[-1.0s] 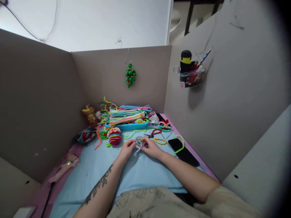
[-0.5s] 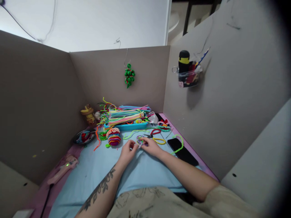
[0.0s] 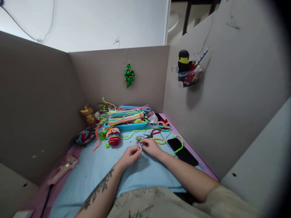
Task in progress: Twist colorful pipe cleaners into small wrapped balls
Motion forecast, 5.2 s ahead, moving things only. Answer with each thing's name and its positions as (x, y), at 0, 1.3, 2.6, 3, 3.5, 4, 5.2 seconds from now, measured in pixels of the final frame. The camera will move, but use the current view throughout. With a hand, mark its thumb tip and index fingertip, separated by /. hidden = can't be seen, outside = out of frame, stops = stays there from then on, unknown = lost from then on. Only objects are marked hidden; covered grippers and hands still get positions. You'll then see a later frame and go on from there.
left hand: (142, 151)/(140, 157) (137, 145)/(138, 147) (133, 141)/(134, 142) (133, 141)/(133, 141) (134, 141)/(133, 141) (132, 140)/(131, 141) (133, 142)/(129, 141)
right hand: (143, 146)/(139, 143) (142, 147)/(140, 145) (142, 144)/(142, 145) (145, 137)/(140, 140) (140, 143)/(141, 144) (141, 144)/(142, 144) (139, 149)/(139, 150)

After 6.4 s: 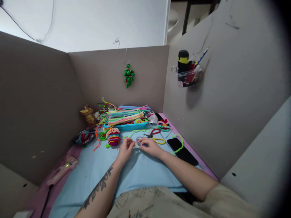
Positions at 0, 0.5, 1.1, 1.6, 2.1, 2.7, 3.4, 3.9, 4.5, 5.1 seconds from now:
left hand: (136, 144)/(133, 141) (137, 144)/(132, 140) (138, 145)/(136, 142) (138, 148)/(136, 143) (138, 148)/(136, 144) (138, 149)/(135, 145) (137, 150)/(135, 148) (135, 146)/(134, 145) (137, 145)/(132, 141) (137, 145)/(133, 139)

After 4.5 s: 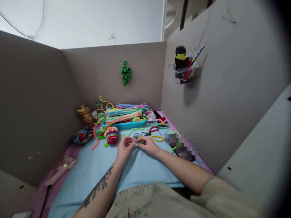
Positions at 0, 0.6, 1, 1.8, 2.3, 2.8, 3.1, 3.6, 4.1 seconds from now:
left hand: (135, 143)/(131, 139) (135, 143)/(131, 138) (135, 144)/(132, 137) (140, 148)/(138, 153) (134, 142)/(134, 142) (136, 144)/(136, 144) (134, 142)/(133, 145) (134, 141)/(134, 140) (134, 142)/(135, 141)

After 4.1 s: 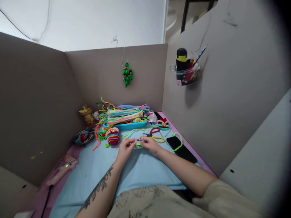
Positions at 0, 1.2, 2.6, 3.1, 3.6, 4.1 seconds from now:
left hand: (135, 143)/(136, 142) (132, 142)/(131, 146) (134, 142)/(135, 143) (135, 143)/(136, 144) (134, 143)/(135, 144) (136, 144)/(137, 144)

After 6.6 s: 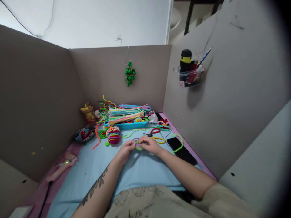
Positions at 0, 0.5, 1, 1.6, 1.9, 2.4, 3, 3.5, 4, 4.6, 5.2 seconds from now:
left hand: (137, 144)/(138, 145) (139, 145)/(139, 144) (138, 146)/(140, 145) (137, 145)/(138, 140) (138, 145)/(138, 141) (139, 144)/(135, 134) (137, 145)/(139, 141) (137, 144)/(138, 142) (137, 144)/(138, 144) (134, 142)/(135, 144) (138, 145)/(139, 147)

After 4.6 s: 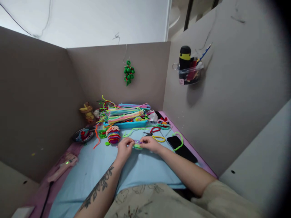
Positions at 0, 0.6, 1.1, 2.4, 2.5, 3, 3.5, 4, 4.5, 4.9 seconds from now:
pastel striped pipe cleaner ball: (137, 145) (139, 147) (137, 142) (139, 148) (139, 147) (140, 147) (140, 146) (140, 147) (139, 139) (138, 138)
right hand: (138, 146)/(140, 146) (140, 145)/(139, 145) (143, 138)/(140, 138) (139, 144)/(140, 145) (139, 143)/(141, 145) (139, 143)/(140, 145) (141, 141)/(141, 143) (140, 141)/(141, 143) (143, 137)/(144, 137) (143, 138)/(143, 136)

